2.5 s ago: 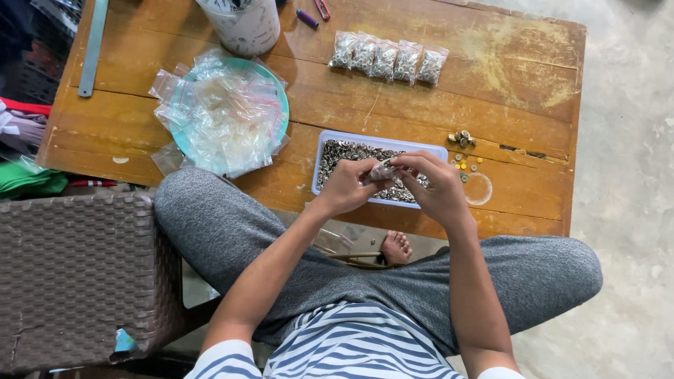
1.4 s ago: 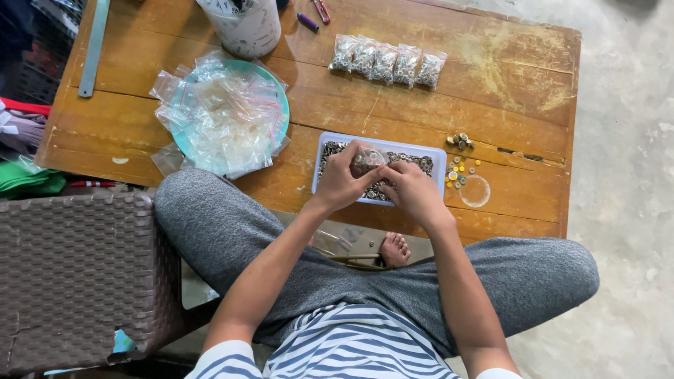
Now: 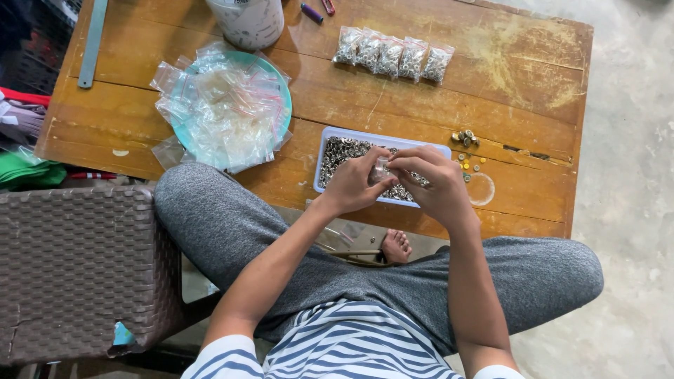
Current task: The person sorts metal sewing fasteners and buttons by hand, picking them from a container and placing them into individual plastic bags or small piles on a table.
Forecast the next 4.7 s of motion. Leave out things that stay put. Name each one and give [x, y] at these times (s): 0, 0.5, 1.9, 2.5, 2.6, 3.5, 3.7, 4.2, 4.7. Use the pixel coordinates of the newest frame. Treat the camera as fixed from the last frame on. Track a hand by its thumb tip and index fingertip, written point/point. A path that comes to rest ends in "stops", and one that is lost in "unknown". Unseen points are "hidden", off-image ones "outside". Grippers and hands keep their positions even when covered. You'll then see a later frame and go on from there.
left hand: [398, 183]/[391, 161] [400, 184]/[397, 154] [402, 177]/[398, 169] [401, 186]/[398, 163] [400, 185]/[397, 166] [398, 180]/[398, 170] [394, 180]/[394, 173] [392, 174]/[394, 173] [383, 173]/[383, 176]
right hand: [393, 167]/[387, 166] [416, 157]/[411, 149] [401, 163]/[398, 157] [400, 167]/[393, 158] [405, 165]/[397, 160] [392, 176]/[386, 165] [395, 175]/[389, 163] [395, 175]/[397, 156] [397, 174]/[397, 166]

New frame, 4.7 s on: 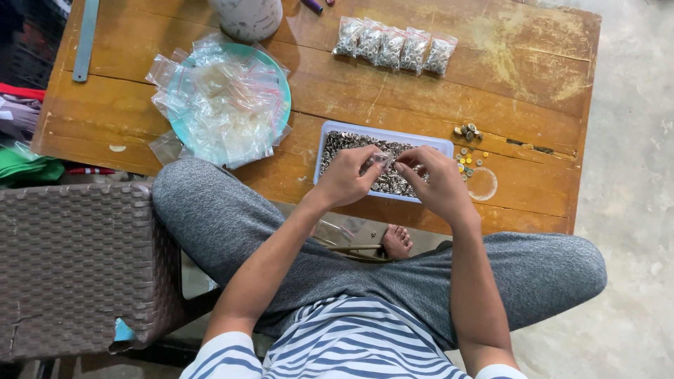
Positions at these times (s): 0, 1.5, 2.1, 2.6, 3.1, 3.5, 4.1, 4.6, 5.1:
clear plastic bag filled with metal fasteners: [379, 163] [374, 163] [389, 166] [449, 83] [440, 75] [436, 74] [446, 82] stops
left hand: [384, 167]/[384, 170] [385, 167]/[385, 158] [388, 156]/[393, 149] [377, 147]/[384, 145] [380, 160]/[384, 155] [376, 162]/[380, 158] [271, 117]/[257, 113] [227, 126]/[207, 119] [291, 142]/[297, 118]
right hand: [398, 168]/[398, 160] [392, 170]/[394, 159] [401, 151]/[402, 149] [471, 68]/[470, 70] [448, 69]/[450, 66] [452, 64]/[454, 48] [444, 166]/[448, 147] [417, 193]/[416, 176] [409, 207]/[408, 191]

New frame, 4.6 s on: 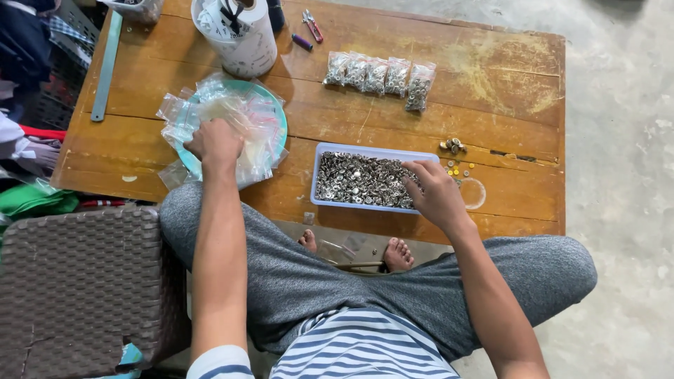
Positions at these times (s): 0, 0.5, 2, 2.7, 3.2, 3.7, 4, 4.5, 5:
small clear zip bag: hidden [288, 139] [389, 193] [380, 191] [386, 192] [385, 189] [388, 191] [385, 187] [369, 168]
left hand: [238, 138]/[222, 134] [295, 135]/[299, 116] [395, 191]/[404, 174] [391, 201]/[395, 171] [389, 201]/[400, 177] [387, 201]/[399, 174] [387, 200]/[401, 177] [388, 198]/[396, 176] [379, 180]/[380, 153]
right hand: [405, 179]/[402, 164] [398, 188]/[395, 174] [389, 205]/[385, 192] [384, 209]/[381, 185] [374, 204]/[391, 200] [378, 193]/[387, 198] [380, 195]/[393, 200] [376, 201]/[378, 190] [392, 192]/[394, 170]

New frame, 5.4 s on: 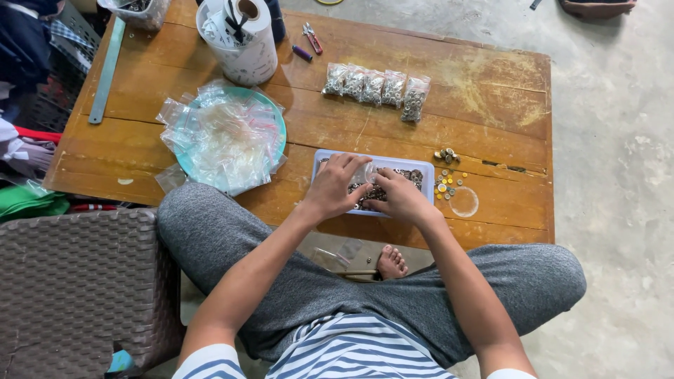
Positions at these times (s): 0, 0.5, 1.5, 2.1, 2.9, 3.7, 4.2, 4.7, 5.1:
small clear zip bag: [362, 175] [362, 177] [364, 183] [364, 186] [372, 187] [361, 179] stops
left hand: [370, 188]/[372, 160] [369, 190]/[371, 161] [368, 195]/[371, 168] [368, 196]/[370, 170] [380, 196]/[385, 169] [370, 186]/[372, 165] stops
right hand: [368, 204]/[370, 183] [383, 188]/[378, 178] [389, 192]/[386, 185] [387, 193]/[383, 187] [386, 183]/[384, 176] [378, 201]/[373, 187] [380, 188]/[378, 181] [381, 190]/[377, 183] [384, 187]/[379, 177]

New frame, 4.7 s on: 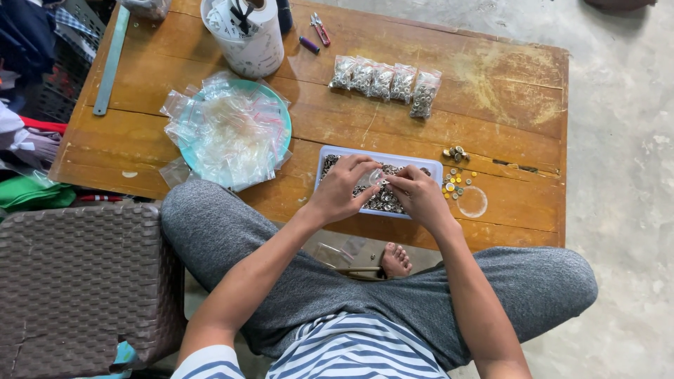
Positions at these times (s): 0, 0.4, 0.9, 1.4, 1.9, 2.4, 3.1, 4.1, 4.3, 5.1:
left hand: [379, 188]/[381, 167] [378, 191]/[381, 168] [378, 190]/[380, 168] [379, 190]/[381, 168] [387, 199]/[387, 171] stops
right hand: [389, 187]/[385, 181] [392, 185]/[387, 175] [400, 177]/[402, 162] [402, 176]/[402, 164] [392, 183]/[392, 169] [389, 187]/[393, 179] [385, 194]/[389, 183] [396, 178]/[395, 169] [388, 185]/[387, 177] [384, 193]/[382, 180]

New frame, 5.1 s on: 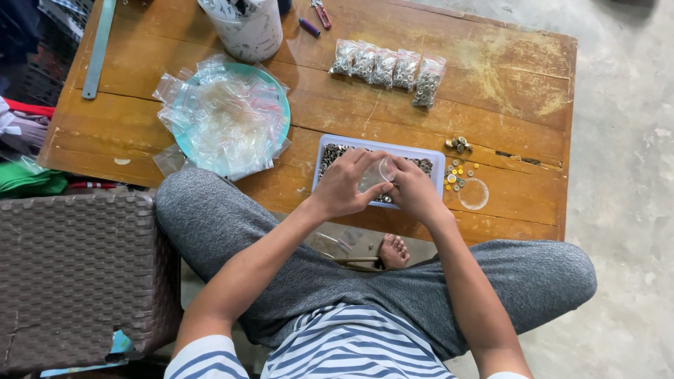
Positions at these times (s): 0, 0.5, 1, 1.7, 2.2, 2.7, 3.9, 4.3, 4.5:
small clear zip bag: [377, 174] [377, 177] [377, 175] [367, 165] [358, 153] [360, 155] [365, 162] stops
left hand: [392, 187]/[391, 153] [390, 190]/[388, 159] [389, 185]/[385, 161] [383, 171]/[380, 150] [375, 161]/[367, 138] [376, 161]/[369, 140] [380, 171]/[373, 146] stops
right hand: [386, 184]/[384, 171] [395, 182]/[390, 175] [398, 165]/[391, 151] [373, 177]/[378, 172] [363, 189]/[365, 177] [355, 199]/[357, 190] [389, 186]/[384, 179] [394, 185]/[390, 175] [394, 185]/[393, 176]

